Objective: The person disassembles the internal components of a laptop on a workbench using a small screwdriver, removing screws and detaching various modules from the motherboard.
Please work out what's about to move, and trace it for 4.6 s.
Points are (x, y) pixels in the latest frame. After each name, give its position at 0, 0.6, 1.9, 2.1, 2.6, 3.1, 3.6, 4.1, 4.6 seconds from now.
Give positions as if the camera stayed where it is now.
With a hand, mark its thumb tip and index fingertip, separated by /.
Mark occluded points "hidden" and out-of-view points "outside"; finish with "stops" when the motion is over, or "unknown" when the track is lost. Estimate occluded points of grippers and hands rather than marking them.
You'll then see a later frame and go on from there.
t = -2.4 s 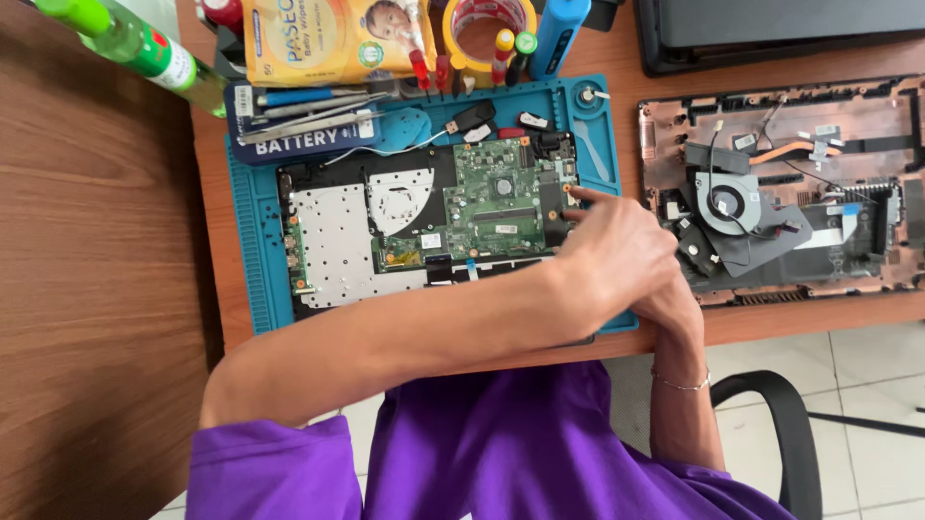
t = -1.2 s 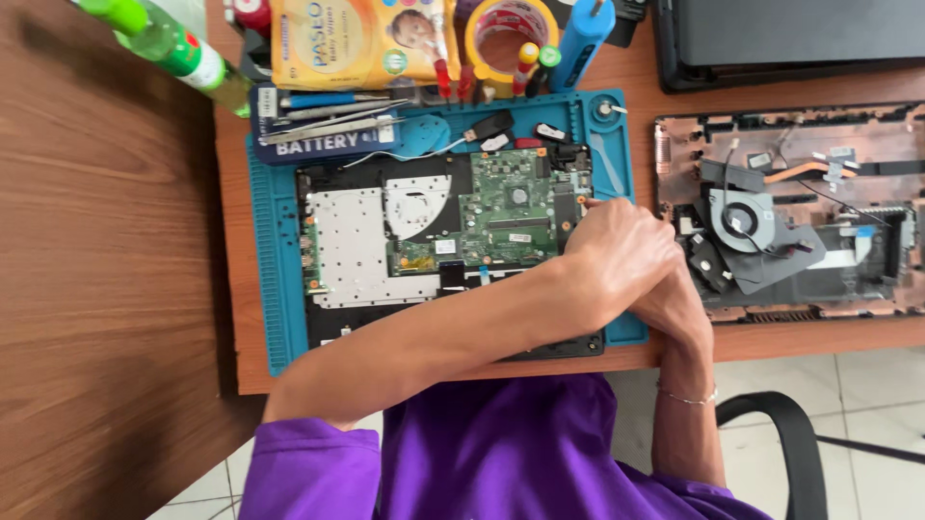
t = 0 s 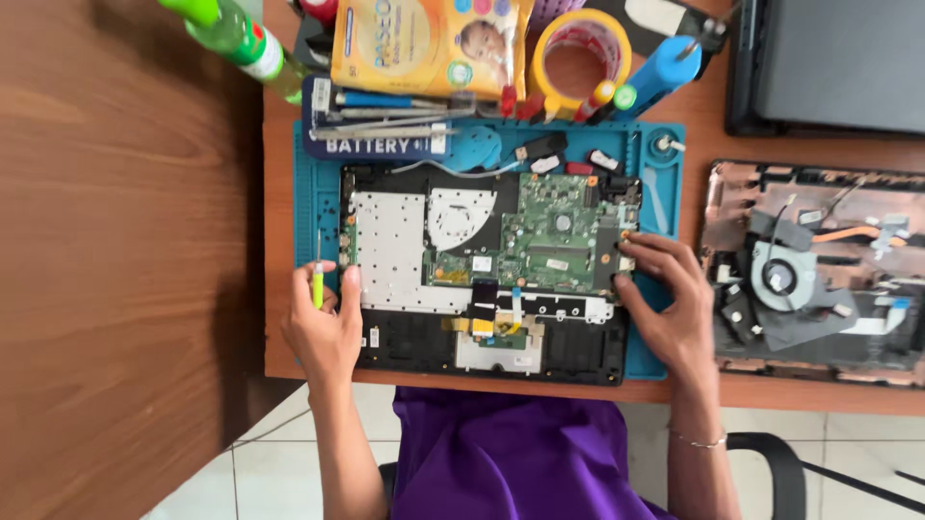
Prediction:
left hand: (354, 271)/(331, 273) (353, 273)/(336, 273) (355, 269)/(336, 271) (354, 267)/(336, 271) (354, 261)/(333, 260) (355, 269)/(326, 257) (353, 276)/(325, 265) (346, 273)/(324, 260) (340, 276)/(318, 256)
right hand: (618, 278)/(625, 244) (614, 272)/(619, 242) (620, 279)/(620, 253) (618, 278)/(617, 252) (615, 263)/(613, 236) (607, 266)/(607, 239) (611, 269)/(609, 241) (613, 268)/(612, 239) (596, 265)/(594, 237)

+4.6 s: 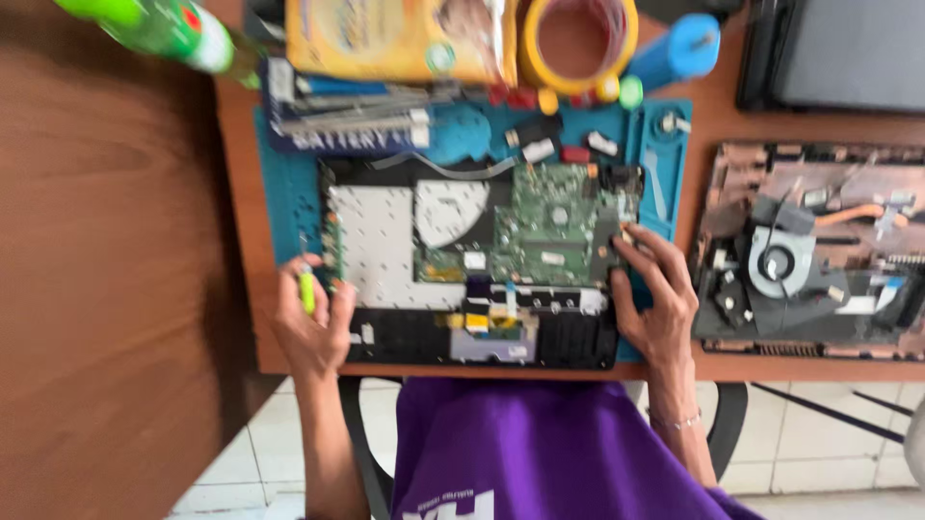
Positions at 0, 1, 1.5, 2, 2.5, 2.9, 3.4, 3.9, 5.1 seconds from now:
left hand: (346, 288)/(320, 265) (590, 317)/(591, 312) (618, 315)/(606, 310) (655, 326)/(646, 326) (645, 316)/(640, 314) (644, 316)/(638, 314) (649, 326)/(645, 320) (654, 320)/(651, 318) (660, 312)/(656, 312)
right hand: (618, 270)/(617, 242) (629, 306)/(628, 280) (636, 305)/(633, 273) (638, 313)/(637, 276) (647, 307)/(637, 280) (640, 309)/(635, 276) (643, 307)/(643, 275) (639, 308)/(643, 261) (639, 300)/(650, 249)

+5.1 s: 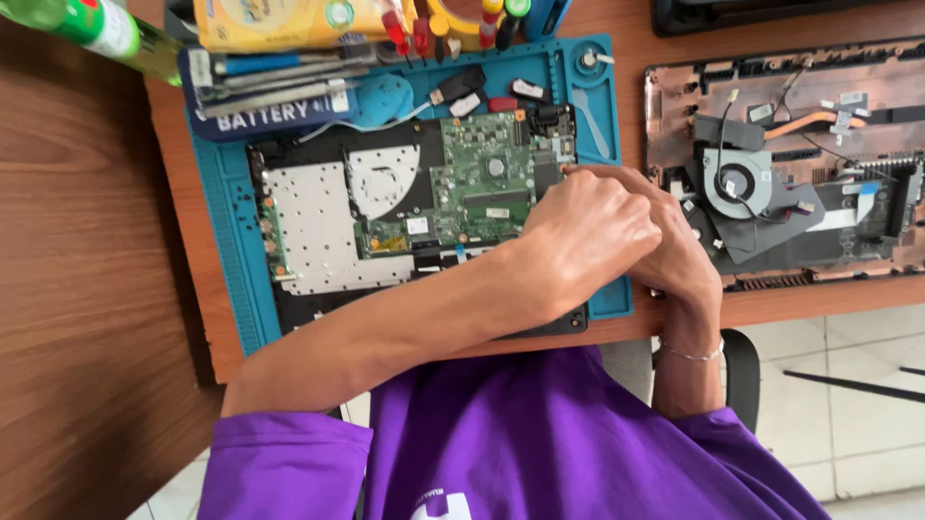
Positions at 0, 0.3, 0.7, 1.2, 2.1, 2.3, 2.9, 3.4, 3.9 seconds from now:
left hand: (608, 240)/(604, 242) (610, 237)/(608, 238) (597, 256)/(600, 253) (612, 247)/(618, 238) (596, 264)/(614, 240) (608, 251)/(619, 235) (598, 257)/(603, 248) (596, 254)/(594, 251) (581, 249)/(584, 238)
right hand: (586, 233)/(586, 179) (583, 232)/(585, 186) (583, 236)/(578, 189) (589, 242)/(589, 184) (596, 245)/(605, 203) (590, 245)/(597, 189) (590, 244)/(588, 179) (588, 239)/(587, 180) (587, 243)/(582, 205)

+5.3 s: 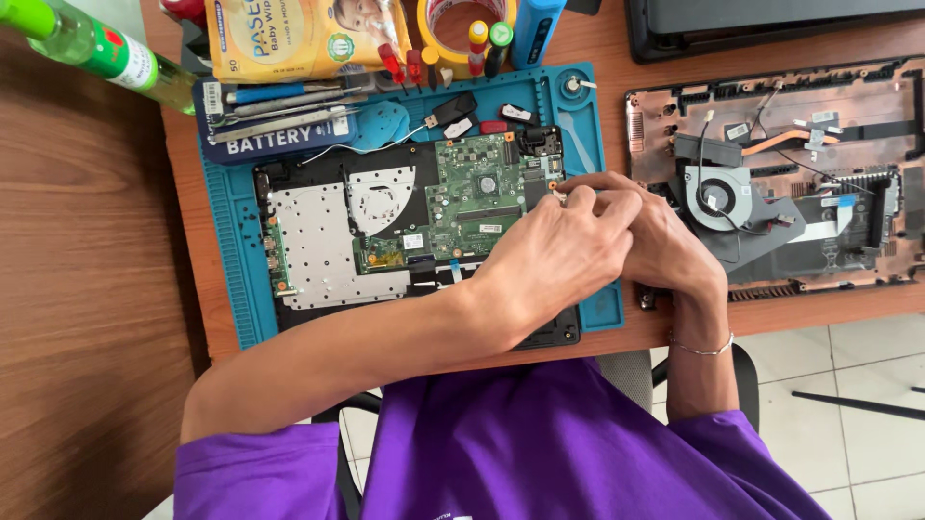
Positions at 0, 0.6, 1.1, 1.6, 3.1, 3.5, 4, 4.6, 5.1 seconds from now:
small lime-green screwdriver: hidden (519, 240) (506, 246) (498, 243) hidden hidden hidden (512, 239) (483, 245)
left hand: (585, 247)/(584, 224) (511, 244)/(504, 234) (503, 256)/(490, 241) (495, 251)/(485, 238) (529, 256)/(528, 251) (558, 255)/(563, 233) (548, 253)/(550, 227) (510, 243)/(492, 231) (484, 252)/(466, 240)
right hand: (582, 241)/(582, 207) (565, 262)/(560, 222) (562, 261)/(556, 233) (562, 260)/(558, 236) (567, 260)/(558, 230) (580, 261)/(578, 230) (584, 258)/(569, 226) (555, 266)/(550, 239) (545, 262)/(540, 243)

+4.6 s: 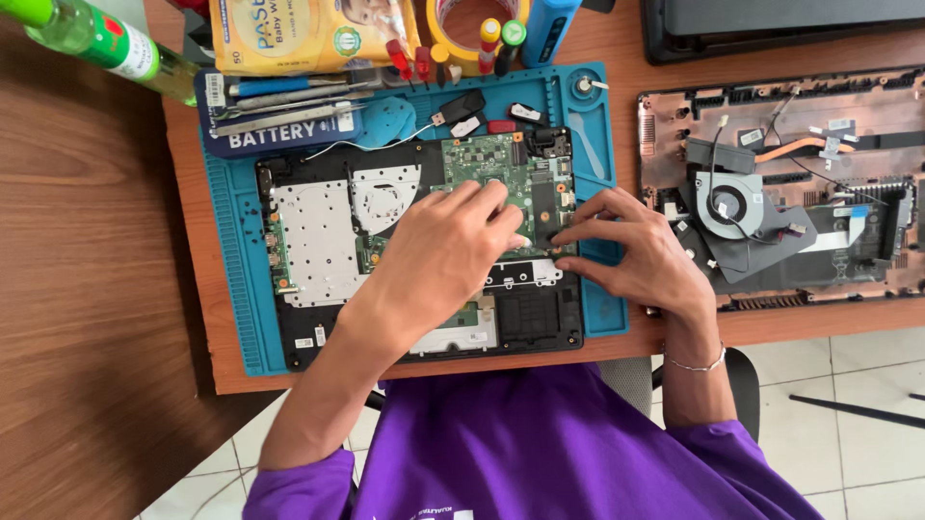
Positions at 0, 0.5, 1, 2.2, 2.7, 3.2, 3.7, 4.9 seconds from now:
small lime-green screwdriver: (522, 241) (492, 247) (277, 303) (249, 299) (270, 282) (315, 252) (320, 250) (308, 245)
green laptop motherboard: (503, 183) (503, 183) (503, 183) (503, 183) (503, 183) (503, 183) (503, 183) (490, 215)
left hand: (520, 246)/(502, 232) (492, 254)/(475, 241) (264, 308)/(273, 306) (236, 313)/(254, 315) (269, 297)/(275, 295) (312, 267)/(328, 266) (312, 265)/(330, 265) (298, 259)/(333, 267)
right hand: (563, 269)/(558, 241) (553, 264)/(548, 246) (432, 281)/(418, 272) (293, 230)/(272, 216) (492, 246)/(486, 160) (607, 197)/(589, 166) (615, 196)/(607, 166) (559, 261)/(574, 172)

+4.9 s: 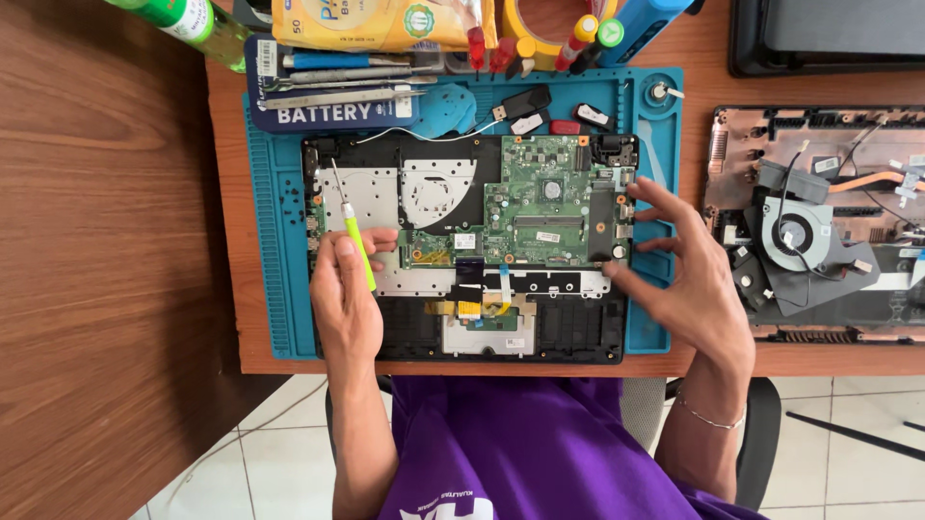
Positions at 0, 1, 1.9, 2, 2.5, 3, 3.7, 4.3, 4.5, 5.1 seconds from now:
small lime-green screwdriver: (351, 225) (357, 219) (371, 216) (375, 217) (376, 222) (374, 222) (361, 235) (341, 229) stops
left hand: (341, 239)/(373, 250) (351, 231)/(375, 243) (368, 231)/(385, 236) (374, 233)/(386, 240) (375, 238)/(386, 243) (375, 236)/(384, 237) (391, 242)/(383, 256) (411, 252)/(380, 253) stops
right hand: (609, 268)/(641, 179) (586, 274)/(650, 181) (590, 265)/(643, 208) (591, 265)/(628, 224) (599, 267)/(606, 256) (602, 274)/(640, 222) (600, 270)/(636, 221) (603, 269)/(637, 223) (603, 267)/(642, 219) (605, 267)/(647, 216)

